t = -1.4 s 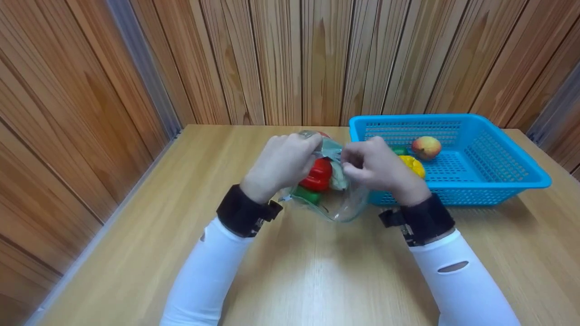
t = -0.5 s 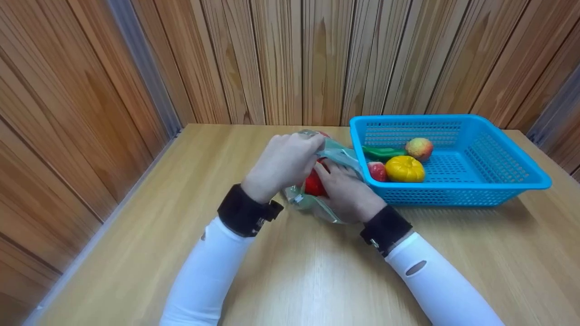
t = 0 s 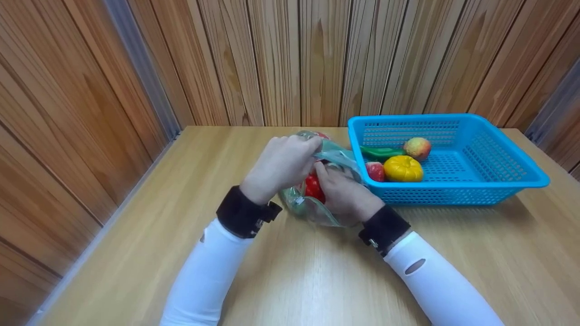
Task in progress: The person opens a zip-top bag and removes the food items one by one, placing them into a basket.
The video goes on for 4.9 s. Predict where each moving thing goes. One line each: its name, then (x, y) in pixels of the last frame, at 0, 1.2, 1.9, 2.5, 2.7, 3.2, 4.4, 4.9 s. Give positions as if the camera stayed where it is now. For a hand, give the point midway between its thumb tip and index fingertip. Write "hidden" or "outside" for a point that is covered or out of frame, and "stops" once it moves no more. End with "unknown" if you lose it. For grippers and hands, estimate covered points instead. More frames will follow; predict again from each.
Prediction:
red bell pepper: (314, 186) (323, 182) (331, 186) (350, 140) (362, 126) (379, 133) (374, 159) (378, 163)
right hand: (317, 189) (323, 188) (329, 190) (345, 139) (352, 128) (376, 132) (374, 160) (363, 145)

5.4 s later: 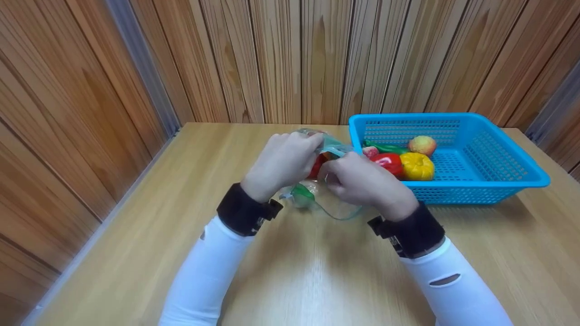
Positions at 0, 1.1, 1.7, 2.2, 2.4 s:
orange carrot with green top: hidden hidden (321, 177) (357, 151) hidden
right hand: (326, 184) (332, 181) (332, 173) (383, 126) unknown

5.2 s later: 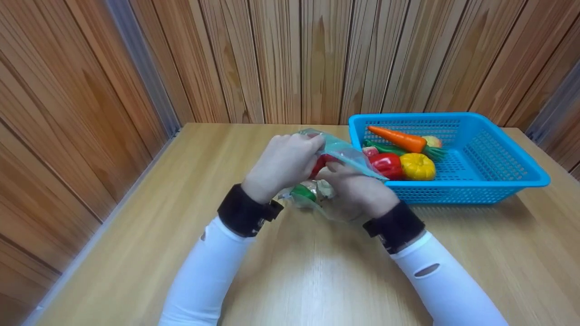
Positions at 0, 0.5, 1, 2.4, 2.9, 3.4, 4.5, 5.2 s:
white cabbage: (325, 187) (321, 192) (320, 182) (394, 134) (400, 145) (413, 169) stops
long green pepper: (304, 194) (304, 194) (304, 194) (304, 194) (304, 194) (304, 194) (307, 193) (316, 189)
right hand: (322, 196) (329, 199) (320, 181) (396, 125) (401, 136) (349, 163) (300, 194) (312, 197)

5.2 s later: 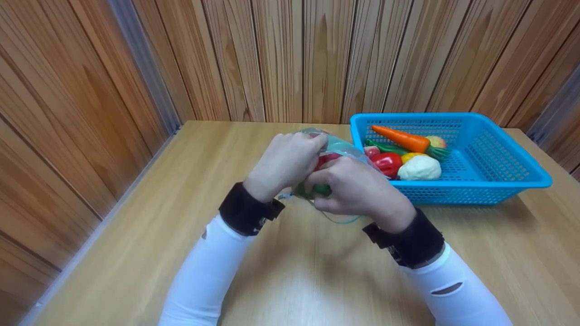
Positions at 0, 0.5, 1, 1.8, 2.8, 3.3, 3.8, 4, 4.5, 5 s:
clear zip-top bag: (331, 172) (331, 183) (334, 185) (335, 180) (334, 178) (332, 181) (336, 186) (337, 188) (338, 184) (329, 180)
long green pepper: (318, 188) (332, 178) (347, 155) (380, 122) (390, 134) (397, 143) stops
red bell pepper with green stem: (318, 167) (318, 167) (318, 167) (318, 167) (318, 167) (318, 167) (317, 189) (317, 196) (319, 190) (329, 186)
left hand: (324, 151) (325, 151) (331, 161) (326, 154) (316, 163) (328, 155) (333, 179) (332, 175) (321, 167) (315, 158)
right hand: (314, 195) (345, 179) (368, 147) (387, 118) (371, 134) (330, 185) (320, 203) (323, 198) (329, 192) (330, 191)

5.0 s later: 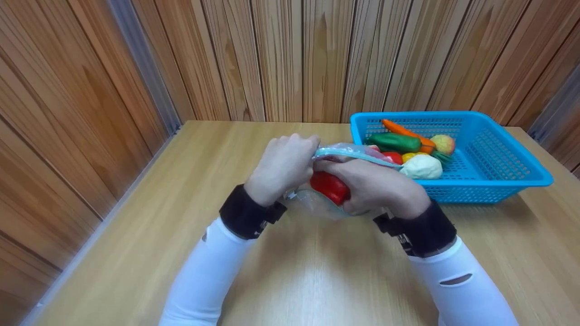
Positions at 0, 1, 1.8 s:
red bell pepper with green stem: (330, 186) (332, 180) (386, 118)
right hand: (330, 191) (344, 172) (395, 117)

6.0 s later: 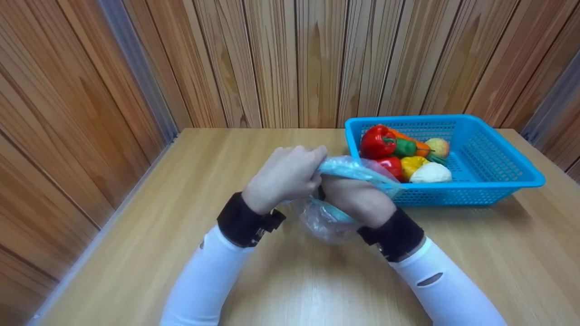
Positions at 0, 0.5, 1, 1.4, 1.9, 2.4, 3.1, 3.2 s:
clear zip-top bag: (341, 195) (340, 187) (335, 178) (321, 179) (317, 191) (316, 189) (333, 185) (336, 186)
dark green avocado: hidden (319, 181) (319, 176) (326, 179) (372, 177) (356, 191) (381, 146) (400, 130)
orange-red bell pepper: hidden hidden hidden (308, 160) (328, 157) (322, 176) (330, 203) (330, 203)
left hand: (323, 172) (319, 172) (307, 166) (296, 157) (297, 164) (306, 164) (305, 167) (307, 169)

